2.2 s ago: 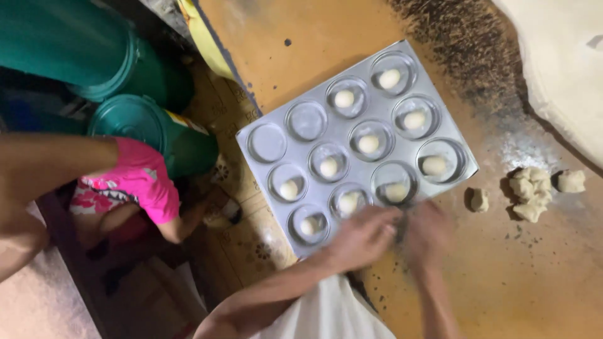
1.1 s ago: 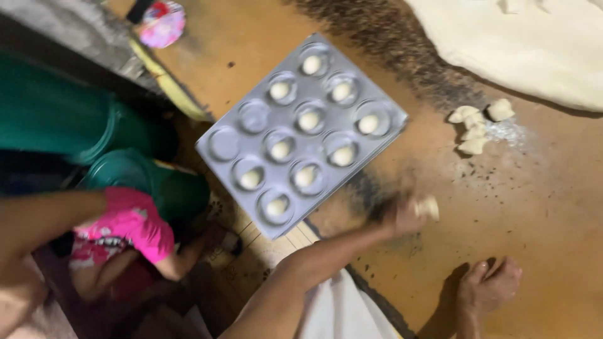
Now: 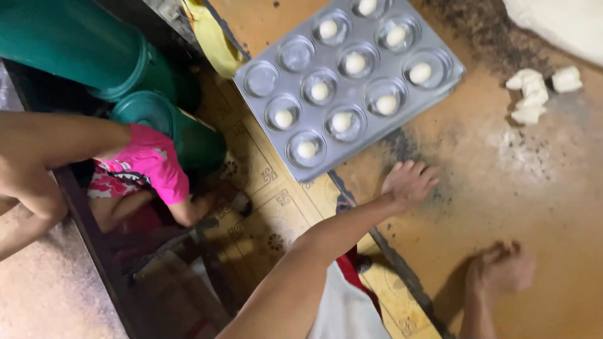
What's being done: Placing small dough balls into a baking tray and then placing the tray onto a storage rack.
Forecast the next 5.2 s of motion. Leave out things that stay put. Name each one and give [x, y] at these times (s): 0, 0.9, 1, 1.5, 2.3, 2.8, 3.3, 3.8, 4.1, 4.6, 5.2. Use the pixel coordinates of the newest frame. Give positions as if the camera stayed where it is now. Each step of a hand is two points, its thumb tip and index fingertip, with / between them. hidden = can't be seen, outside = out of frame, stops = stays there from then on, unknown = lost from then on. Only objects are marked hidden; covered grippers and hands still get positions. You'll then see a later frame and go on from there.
metal twelve-cup baking tray: [347, 80] [347, 80] [347, 80] [347, 80] [347, 80] [347, 80] [347, 80] [347, 80] [347, 80] [335, 63] [335, 63]
small dough ball: hidden hidden hidden hidden hidden hidden hidden [269, 81] [248, 59] [259, 77] [259, 77]
small dough ball: hidden hidden hidden hidden hidden hidden hidden [387, 192] [306, 55] stops
left hand: [432, 181]/[434, 168] [439, 172]/[439, 157] [431, 181]/[430, 167] [425, 185]/[426, 170] [441, 178]/[448, 166] [438, 172]/[443, 162] [414, 180]/[431, 171] [269, 80]/[265, 68] [248, 66]/[233, 44] [247, 93]/[241, 99] [254, 84]/[263, 78]
right hand: [499, 245]/[511, 244] [511, 234]/[519, 234] [500, 238]/[504, 240] [495, 246]/[496, 249] [513, 229]/[510, 239] [517, 233]/[522, 229] [510, 228]/[518, 225] [374, 178]/[384, 169] [274, 33]/[276, 20] [344, 101]/[352, 92] [336, 135]/[339, 135]

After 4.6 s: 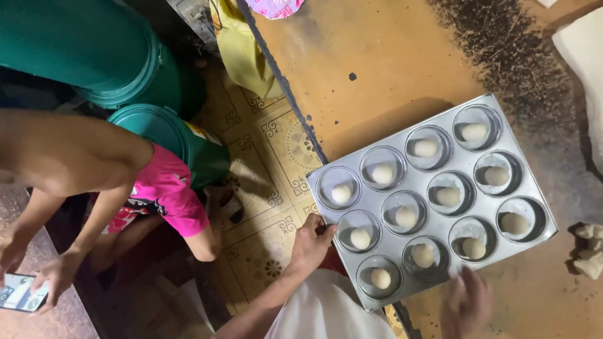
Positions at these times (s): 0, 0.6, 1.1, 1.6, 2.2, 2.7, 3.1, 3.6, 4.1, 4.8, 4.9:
metal twelve-cup baking tray: [431, 200] [435, 215] outside outside outside stops
left hand: [335, 226]/[324, 226] [359, 240]/[360, 219] outside outside outside outside outside outside outside/[487, 335] outside/[510, 322] outside/[492, 327]
right hand: [454, 275]/[461, 262] [440, 312]/[432, 292] outside outside outside outside outside outside outside outside outside

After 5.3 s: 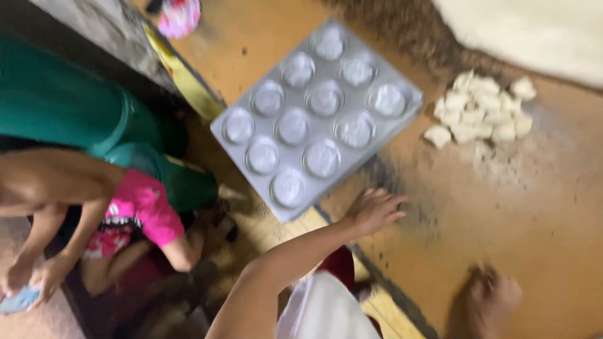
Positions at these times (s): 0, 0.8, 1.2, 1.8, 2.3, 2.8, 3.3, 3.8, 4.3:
left hand: [408, 204]/[410, 190] [429, 195]/[438, 183] [451, 177]/[451, 167] [371, 120]/[367, 89] [459, 120]/[471, 105] [441, 233]/[454, 229] [408, 211]/[407, 189] [412, 216]/[407, 195] [399, 224]/[404, 207]
right hand: [482, 259]/[485, 264] [501, 236]/[500, 234] [505, 218]/[505, 214] [390, 88]/[394, 78] [483, 225]/[499, 215] [447, 237]/[460, 230] [458, 262]/[464, 263] [468, 254]/[473, 254] [476, 273]/[481, 272]

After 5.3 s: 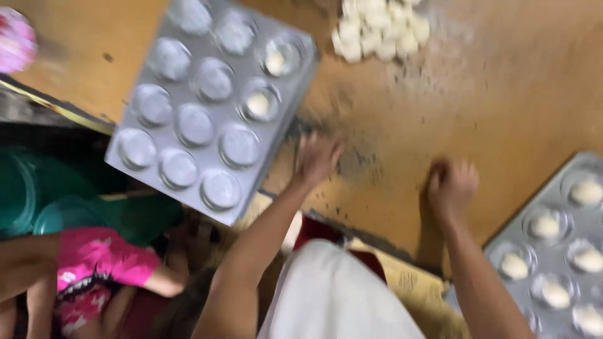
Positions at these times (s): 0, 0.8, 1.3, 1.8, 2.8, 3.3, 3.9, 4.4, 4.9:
small dough ball: hidden hidden [332, 144] [211, 72] [204, 72] stops
small dough ball: hidden hidden [436, 153] [366, 111] [228, 30] stops
left hand: [343, 146]/[340, 135] [352, 130]/[350, 118] [312, 130]/[316, 117] [199, 50]/[185, 34] [388, 98]/[383, 88] [361, 161]/[354, 140] [353, 160]/[342, 146] [348, 162]/[339, 147] [342, 146]/[338, 135]
right hand: [440, 170]/[441, 169] [442, 139]/[441, 140] [432, 144]/[433, 137] [214, 13]/[213, 4] [421, 161]/[441, 147] [450, 217]/[455, 209] [435, 189]/[432, 187] [429, 186]/[433, 185] [440, 176]/[442, 179]

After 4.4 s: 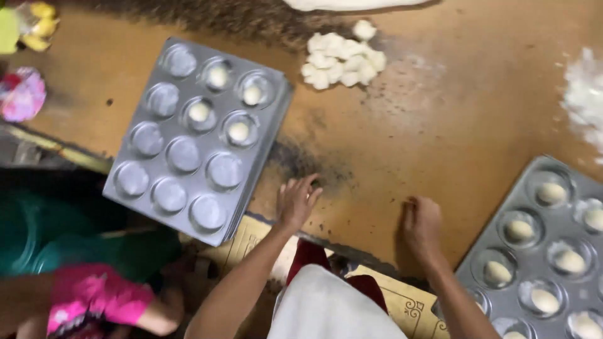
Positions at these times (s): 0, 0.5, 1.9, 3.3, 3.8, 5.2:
small dough ball: hidden hidden [259, 132] [159, 115] stops
small dough ball: hidden hidden [375, 152] [176, 80] stops
small dough piece: hidden hidden hidden [347, 154] [365, 125] [365, 125]
left hand: [326, 181]/[318, 168] [319, 167]/[315, 158] [257, 137]/[257, 124] [351, 167]/[351, 160] [342, 222]/[349, 205] [322, 200]/[317, 184]
right hand: [404, 197]/[407, 196] [414, 187]/[416, 190] [374, 148]/[375, 142] [369, 180]/[381, 165] [356, 202]/[357, 190] [414, 219]/[412, 208]

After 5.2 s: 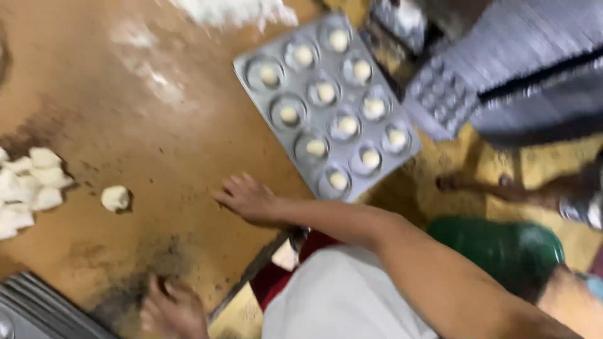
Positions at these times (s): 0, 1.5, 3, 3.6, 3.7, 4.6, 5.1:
small dough piece: [115, 198] [115, 198] [115, 198] [115, 198] [115, 198] [108, 193] [212, 195]
left hand: [166, 287]/[152, 281] [157, 273]/[133, 274] outside outside outside [86, 189]/[45, 201] [203, 212]/[192, 205]
right hand: [230, 202]/[219, 198] [201, 190]/[207, 189] outside outside outside [191, 179]/[184, 164] [210, 198]/[208, 179]

